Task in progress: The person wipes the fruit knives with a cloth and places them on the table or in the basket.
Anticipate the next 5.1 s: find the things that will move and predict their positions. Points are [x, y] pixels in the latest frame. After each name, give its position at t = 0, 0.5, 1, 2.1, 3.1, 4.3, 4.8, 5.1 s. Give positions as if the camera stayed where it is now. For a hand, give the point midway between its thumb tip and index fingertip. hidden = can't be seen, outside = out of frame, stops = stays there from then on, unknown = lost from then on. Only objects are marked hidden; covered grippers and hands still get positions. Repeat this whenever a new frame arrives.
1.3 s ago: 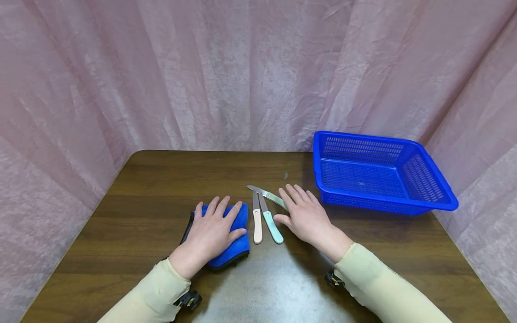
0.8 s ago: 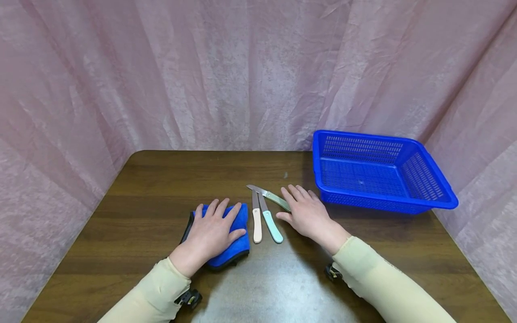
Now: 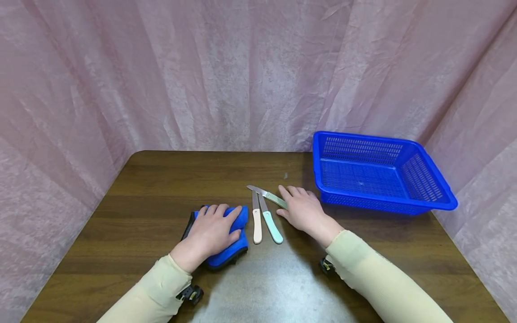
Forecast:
blue cloth: [227, 239] [226, 238] [225, 237] [227, 223] [238, 213] [240, 218] [241, 221] [241, 223]
fruit knife with pale green handle: [271, 196] [271, 196] [270, 196] [275, 190] [278, 188] [272, 194] stops
left hand: [239, 219] [236, 216] [235, 215] [238, 199] [247, 186] [251, 191] stops

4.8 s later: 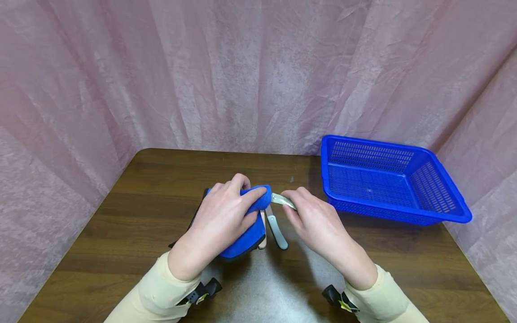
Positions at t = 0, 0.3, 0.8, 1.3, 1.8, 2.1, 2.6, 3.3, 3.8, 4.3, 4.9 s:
blue cloth: [248, 227] [248, 228] [244, 226] [241, 223] [237, 220] [234, 218] [230, 216] [237, 219] [252, 229] [249, 228] [243, 226]
left hand: [259, 198] [259, 199] [255, 196] [250, 194] [247, 191] [245, 190] [239, 187] [247, 189] [263, 199] [260, 199] [255, 195]

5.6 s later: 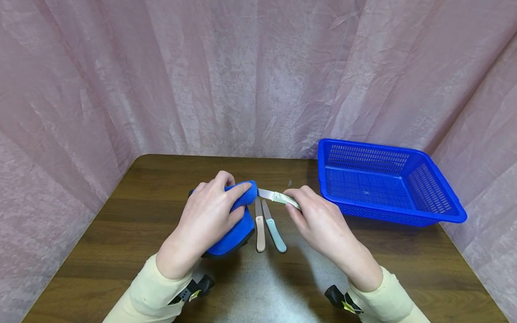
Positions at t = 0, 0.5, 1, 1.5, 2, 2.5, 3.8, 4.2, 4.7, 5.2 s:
blue cloth: [236, 223] [232, 222] [228, 218] [228, 214] [230, 214] [231, 214] [250, 231] [251, 234] [249, 233] [245, 231]
left hand: [244, 193] [241, 191] [234, 188] [234, 182] [236, 182] [237, 183] [263, 202] [262, 204] [261, 204] [256, 201]

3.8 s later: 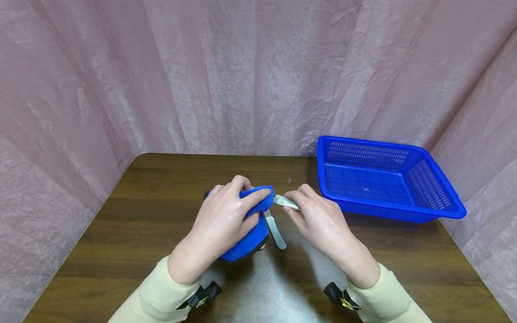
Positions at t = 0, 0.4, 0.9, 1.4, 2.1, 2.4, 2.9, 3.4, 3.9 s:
blue cloth: [250, 229] [251, 231] [248, 231] [244, 229] [240, 225] [239, 224] [237, 222] [234, 219] [250, 229]
left hand: [262, 200] [262, 202] [260, 202] [255, 199] [251, 195] [250, 195] [247, 193] [245, 190] [261, 200]

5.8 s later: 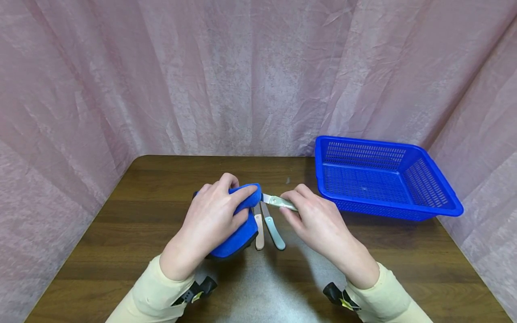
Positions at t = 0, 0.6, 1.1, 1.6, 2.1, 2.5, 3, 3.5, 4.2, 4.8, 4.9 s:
blue cloth: [239, 226] [237, 224] [237, 223] [233, 221] [229, 219] [226, 216] [227, 214] [225, 218] [227, 222] [230, 224] [231, 224]
fruit knife with pale green handle: hidden [278, 202] [278, 202] [278, 201] [279, 201] [280, 199] [289, 195] [300, 190] [325, 183] [337, 177] [338, 174]
left hand: [249, 196] [247, 195] [246, 195] [242, 192] [236, 189] [232, 187] [234, 185] [233, 190] [236, 194] [240, 196] [240, 196]

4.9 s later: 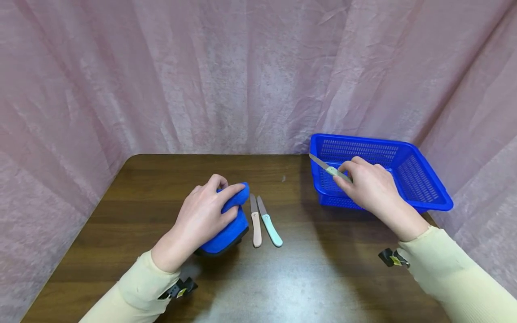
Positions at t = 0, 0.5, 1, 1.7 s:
fruit knife with pale green handle: [334, 171] [335, 163] stops
right hand: [333, 177] [335, 170] stops

